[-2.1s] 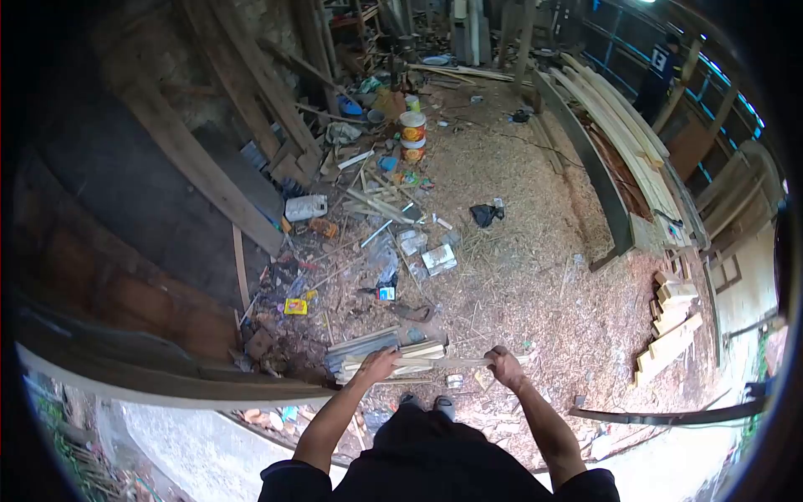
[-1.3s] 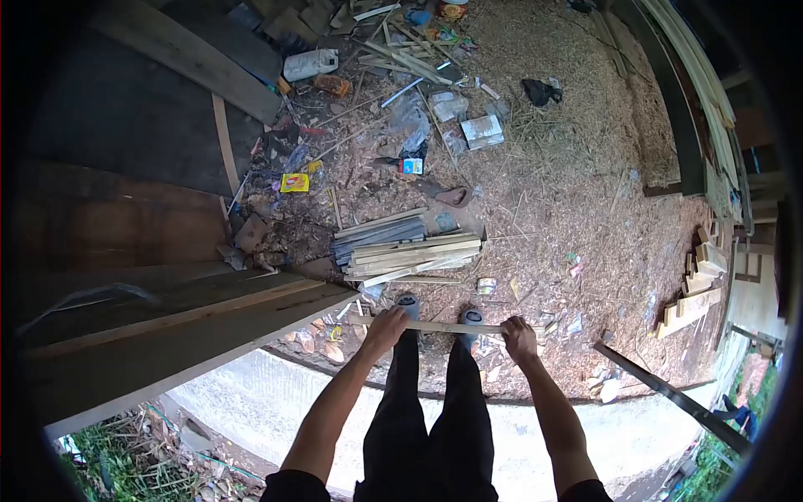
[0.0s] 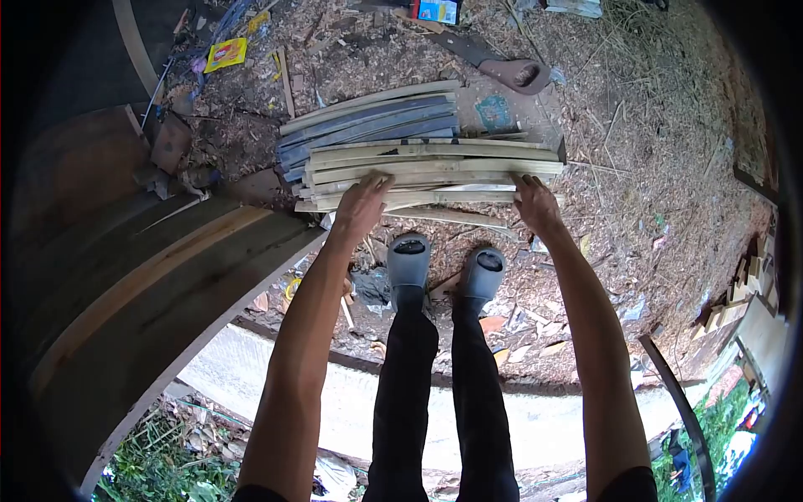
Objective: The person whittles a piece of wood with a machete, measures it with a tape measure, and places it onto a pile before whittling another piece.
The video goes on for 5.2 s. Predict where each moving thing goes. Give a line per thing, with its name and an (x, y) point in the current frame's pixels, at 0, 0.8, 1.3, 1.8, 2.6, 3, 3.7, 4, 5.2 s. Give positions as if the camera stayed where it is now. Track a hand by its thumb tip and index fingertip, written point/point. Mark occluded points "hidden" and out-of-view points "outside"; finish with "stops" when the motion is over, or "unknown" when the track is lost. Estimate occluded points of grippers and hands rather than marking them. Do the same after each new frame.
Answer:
pale bamboo slat: (435, 179) (432, 159) (436, 155) hidden hidden hidden hidden hidden hidden
left hand: (382, 203)/(391, 179) (370, 187)/(372, 170) (375, 314)/(369, 304) unknown
right hand: (518, 196)/(514, 176) (512, 170)/(508, 158) (483, 324)/(488, 318) unknown

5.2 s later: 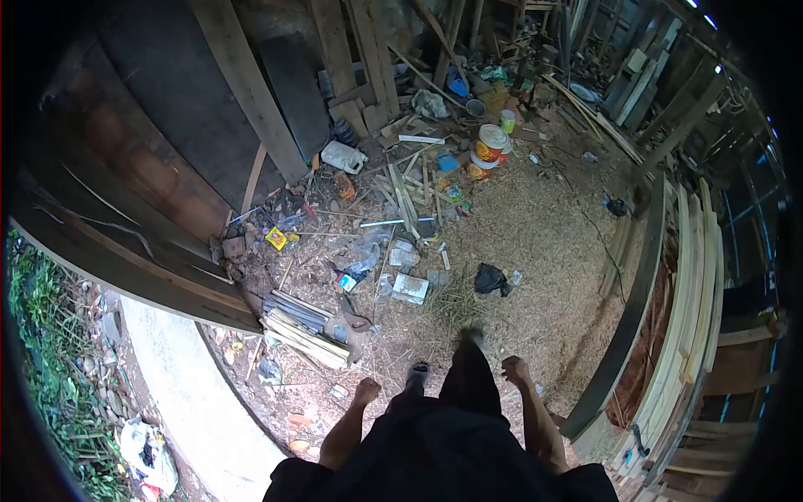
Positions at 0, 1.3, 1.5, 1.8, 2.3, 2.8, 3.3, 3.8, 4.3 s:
greenish bamboo slat: hidden hidden hidden hidden (401, 194) (401, 194) (401, 196) (423, 181) (426, 144)
left hand: (380, 384)/(377, 387) (407, 241)/(403, 244) (397, 197)/(397, 198) (391, 192)/(390, 192) (410, 182)/(410, 184) (412, 207)/(409, 209) (407, 219)/(402, 220) (416, 205)/(416, 207) (412, 166)/(409, 169)
right hand: (503, 364)/(503, 364) (503, 183)/(502, 182) (496, 171)/(495, 170) (459, 135)/(455, 133) (421, 134)/(420, 135) (403, 173)/(400, 175) (394, 181)/(391, 182) (427, 163)/(423, 164) (439, 127)/(435, 127)

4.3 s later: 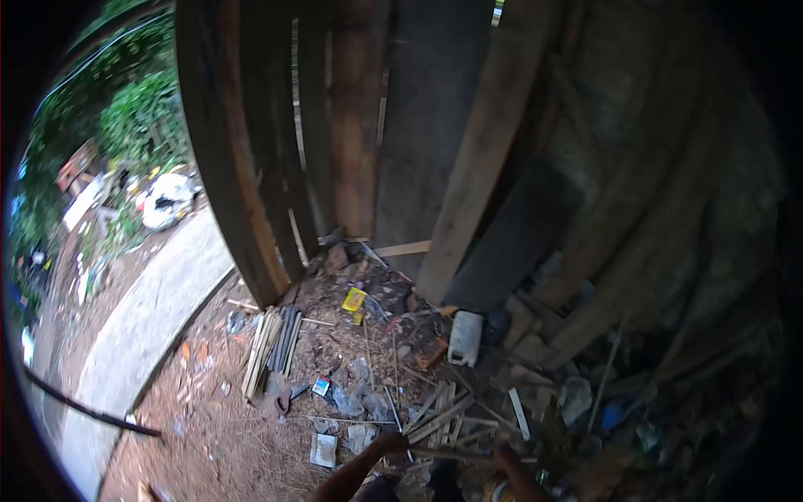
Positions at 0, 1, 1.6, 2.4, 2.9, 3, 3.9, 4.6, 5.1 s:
greenish bamboo slat: (454, 456) outside outside outside outside outside hidden outside outside
left hand: (406, 450)/(404, 447) outside outside outside outside outside unknown
right hand: (490, 461)/(490, 455) outside outside outside outside unknown

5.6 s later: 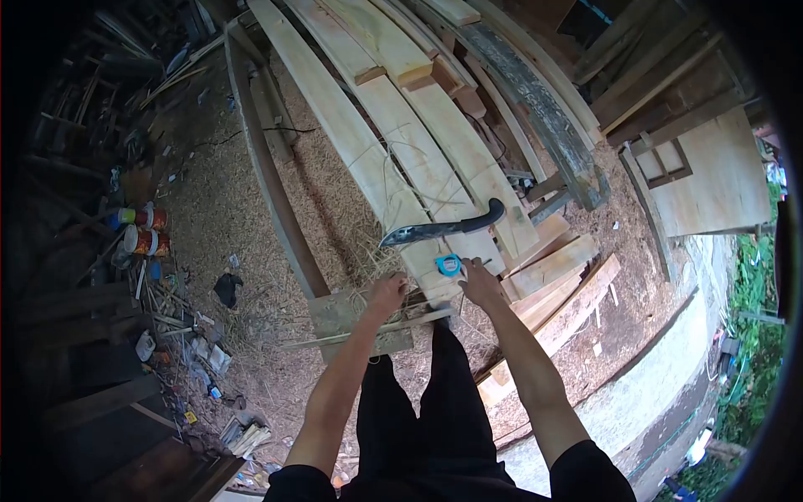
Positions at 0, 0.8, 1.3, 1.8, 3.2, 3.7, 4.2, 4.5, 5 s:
blue tape measure: (448, 265) (405, 316) (357, 372) (333, 350) (340, 342) (339, 342) (362, 336) (435, 304) (467, 297)
left hand: (403, 288)/(404, 276) (394, 320)/(394, 308) (305, 390)/(301, 386) (282, 359)/(275, 353) (289, 360)/(288, 359) (289, 359)/(293, 357) (291, 353)/(292, 351) stops
right hand: (461, 285)/(466, 262) (397, 329)/(399, 312) (345, 379)/(355, 365) (323, 356)/(336, 346) (330, 351)/(344, 340) (330, 351)/(343, 339) (348, 346)/(364, 335) (425, 313)/(437, 302) (460, 303)/(470, 297)

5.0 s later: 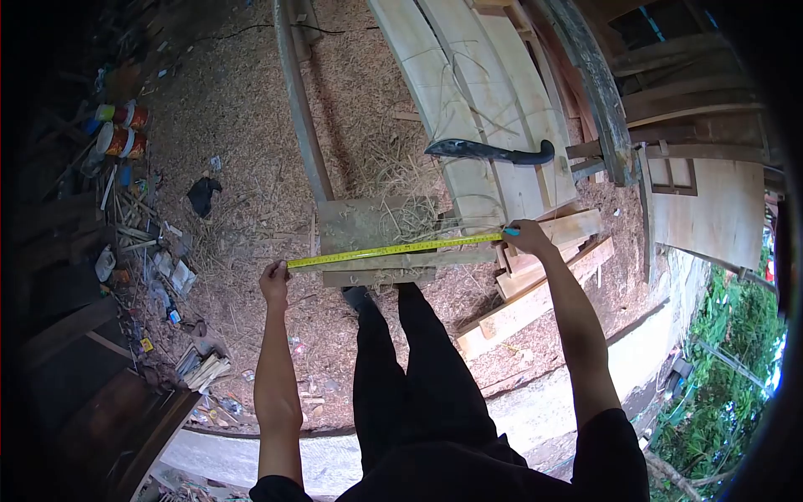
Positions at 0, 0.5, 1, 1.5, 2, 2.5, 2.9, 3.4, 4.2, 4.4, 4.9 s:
greenish bamboo slat: (391, 261) (390, 263) (389, 261) (391, 257) (391, 257) (391, 257) (391, 257) (391, 257) (380, 262) (358, 266) (270, 242)
blue tape measure: (512, 232) (504, 247) (505, 242) (487, 239) (385, 293) (397, 308) (482, 246) (492, 203) stops
left hand: (284, 262)/(283, 260) (282, 263)/(281, 262) (280, 262)/(278, 259) (298, 243)/(300, 238) (370, 293)/(370, 276) (386, 296)/(380, 281) (473, 239)/(460, 226) (477, 213)/(475, 193) (301, 261)/(306, 264) (265, 252)/(279, 254) (109, 268)/(162, 275)
right hand: (503, 236)/(510, 234) (496, 250)/(500, 245) (496, 246)/(503, 239) (476, 251)/(484, 231) (384, 315)/(386, 273) (406, 333)/(411, 292) (490, 269)/(499, 234) (504, 214)/(503, 190) (460, 263)/(453, 251) (457, 270)/(451, 257) (384, 271)/(383, 250)

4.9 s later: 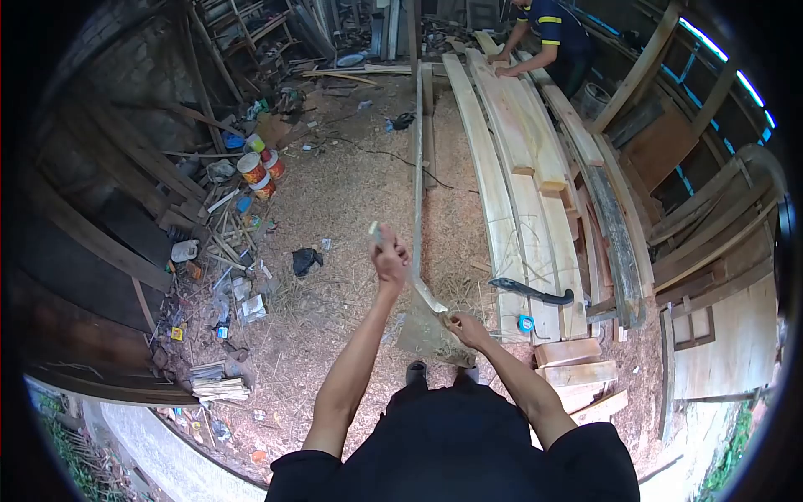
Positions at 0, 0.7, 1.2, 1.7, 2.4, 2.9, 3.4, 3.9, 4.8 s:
greenish bamboo slat: (412, 276) (496, 266) (516, 242) (472, 255) (425, 292) (417, 305) (431, 317) (432, 314) (401, 302)
black machete: (532, 292) (532, 292) (530, 293) (529, 293) (445, 300) (437, 314) (438, 318) (438, 318) (423, 309)
left hand: (377, 225)/(391, 246) (516, 235)/(508, 243) (512, 199)/(510, 216) (455, 216)/(455, 232) (407, 240)/(418, 263) (404, 248)/(410, 273) (411, 258)/(419, 279) (410, 255)/(417, 277) (381, 249)/(390, 270)
right hand: (451, 329)/(454, 319) (486, 298)/(485, 297) (552, 304)/(551, 292) (546, 308)/(550, 304) (455, 320)/(460, 320) (433, 338)/(437, 348) (442, 348)/(447, 353) (446, 349)/(451, 355) (423, 337)/(430, 344)

